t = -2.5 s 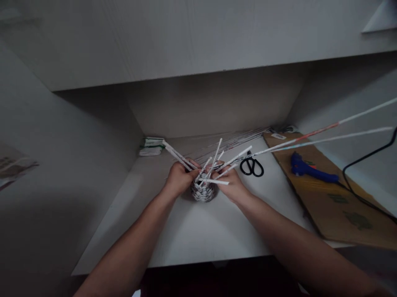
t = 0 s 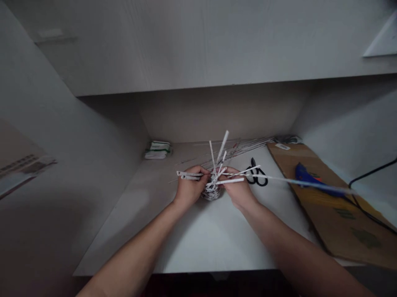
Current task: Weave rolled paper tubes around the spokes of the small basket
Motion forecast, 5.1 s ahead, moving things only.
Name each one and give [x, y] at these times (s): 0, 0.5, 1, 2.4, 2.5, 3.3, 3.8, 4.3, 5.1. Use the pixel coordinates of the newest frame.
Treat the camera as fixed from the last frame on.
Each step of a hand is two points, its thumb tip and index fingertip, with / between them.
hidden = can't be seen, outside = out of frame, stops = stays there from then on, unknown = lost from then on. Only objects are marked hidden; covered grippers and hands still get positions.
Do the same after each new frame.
small woven paper basket: [212, 190] [212, 190] [210, 191] [207, 193] stops
long paper tube with orange band: hidden hidden hidden [307, 165] [306, 156] [282, 120] [303, 153] [303, 181] [297, 181]
long paper tube with blue band: [292, 181] [280, 164] hidden [289, 170] [285, 162] [243, 162] [242, 164] stops

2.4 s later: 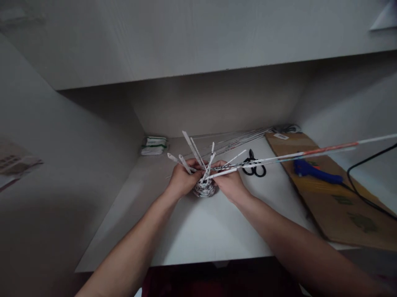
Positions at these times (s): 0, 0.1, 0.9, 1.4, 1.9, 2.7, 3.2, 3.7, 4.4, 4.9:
long paper tube with orange band: [307, 153] [306, 144] [282, 107] [303, 141] [303, 170] [296, 171] [299, 157] [299, 159] [307, 159] [304, 150]
long paper tube with blue band: [288, 159] [284, 151] [241, 154] [240, 155] [239, 157] [237, 155] [235, 153] [234, 155] hidden hidden
left hand: [205, 173]/[208, 167] [204, 172]/[207, 168] [203, 167]/[204, 165] [203, 169]/[206, 168] [201, 171]/[206, 168] [203, 168]/[207, 167] [197, 179]/[201, 171] [206, 174]/[203, 173] [210, 175]/[207, 171] [204, 171]/[204, 168]
right hand: [207, 171]/[210, 170] [208, 172]/[210, 170] [220, 159]/[220, 160] [210, 168]/[211, 168] [208, 170]/[211, 171] [210, 170]/[210, 169] [206, 172]/[209, 173] [207, 175]/[208, 173] [210, 173]/[211, 167] [211, 168]/[217, 167]

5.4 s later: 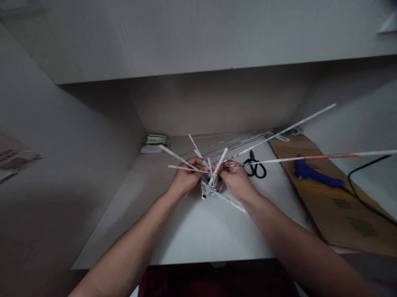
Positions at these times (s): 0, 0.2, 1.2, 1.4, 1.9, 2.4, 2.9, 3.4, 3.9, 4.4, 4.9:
small woven paper basket: [212, 186] [212, 185] [209, 184] [212, 184] [214, 184] [210, 180] [204, 182] [208, 183] [208, 189] [207, 184] [205, 184]
long paper tube with orange band: [307, 158] [306, 153] [253, 138] [254, 139] [253, 135] [251, 139] [250, 142] [248, 145] [258, 139] [269, 133] [295, 149]
long paper tube with blue band: [279, 134] [266, 134] [241, 133] [249, 133] [236, 108] [269, 116] [250, 142] [288, 156] [294, 160] [276, 167] [264, 161]
left hand: [210, 170]/[206, 169] [212, 171]/[208, 169] [210, 168]/[206, 167] [211, 167]/[208, 167] [212, 171]/[213, 173] [206, 168]/[209, 168] [203, 165]/[206, 166] [205, 168]/[208, 168] [207, 166]/[206, 167] [206, 163]/[203, 164] [205, 166]/[203, 161]
right hand: [212, 167]/[214, 168] [212, 166]/[215, 166] [212, 169]/[214, 170] [214, 164]/[215, 166] [221, 155]/[222, 158] [215, 162]/[220, 163] [209, 176]/[205, 165] [213, 165]/[216, 165] [210, 168]/[213, 167] [214, 167]/[217, 164] [212, 167]/[212, 168]

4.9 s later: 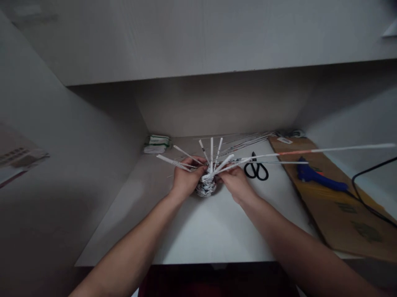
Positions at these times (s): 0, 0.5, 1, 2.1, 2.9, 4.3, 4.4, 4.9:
small woven paper basket: [207, 185] [208, 183] [211, 182] [216, 186] [207, 184] [209, 187] [208, 188] [205, 197]
long paper tube with orange band: [298, 152] [270, 139] [274, 136] [305, 177] [261, 164] [264, 171] [264, 173] [253, 171]
long paper tube with blue band: [267, 163] [244, 158] [248, 159] [258, 150] [248, 145] hidden hidden hidden
left hand: [207, 167]/[205, 162] [205, 168]/[208, 164] [206, 168]/[210, 161] [210, 168]/[211, 167] [204, 165]/[205, 164] [211, 181]/[214, 163] [207, 186]/[214, 164] [206, 181]/[206, 176]
right hand: [214, 168]/[214, 169] [210, 173]/[215, 171] [212, 172]/[217, 172] [219, 167]/[223, 163] [212, 171]/[210, 162] [221, 171]/[213, 170] [220, 169]/[214, 168] [211, 176]/[205, 176]

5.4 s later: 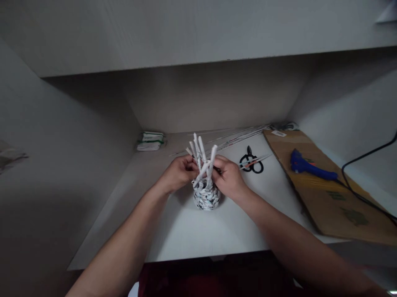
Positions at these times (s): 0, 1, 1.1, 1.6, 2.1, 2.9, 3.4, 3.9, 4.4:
small woven paper basket: [207, 196] [199, 189] [197, 189] [196, 191] [195, 192] [201, 184] [202, 185] [203, 182] [198, 183]
long paper tube with orange band: [249, 164] [258, 177] [259, 177] [260, 183] [262, 183] [255, 175] [254, 175] [253, 173] [252, 172]
long paper tube with blue band: hidden [249, 167] [252, 166] [251, 172] [250, 167] [253, 143] [247, 132] [264, 147] [283, 164]
left hand: [206, 177]/[204, 170] [199, 170]/[196, 170] [199, 172]/[197, 171] [197, 173]/[195, 172] [198, 173]/[199, 171] [200, 165]/[200, 166] [199, 167]/[201, 166] [202, 166]/[206, 162] [199, 166]/[203, 163]
right hand: [210, 169]/[202, 169] [206, 170]/[208, 173] [206, 171]/[207, 174] [210, 175]/[206, 177] [212, 174]/[205, 176] [207, 166]/[209, 170] [205, 169]/[205, 167] unknown

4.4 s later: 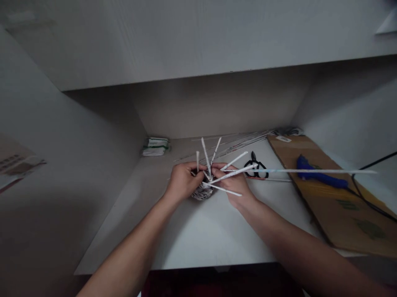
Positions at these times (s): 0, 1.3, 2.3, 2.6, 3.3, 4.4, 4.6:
small woven paper basket: [202, 189] [204, 192] [207, 191] [208, 189] [208, 190] [211, 191] [211, 192]
long paper tube with orange band: [257, 179] [252, 124] [252, 152] [252, 160] [249, 162] [246, 116] [254, 123]
long paper tube with blue band: [288, 171] [298, 147] [278, 162] [264, 117] [245, 161] hidden hidden
right hand: [211, 168]/[212, 166] [214, 169]/[217, 167] [225, 156]/[220, 159] [221, 160]/[220, 160] [213, 170]/[212, 170] [214, 167]/[217, 168] unknown

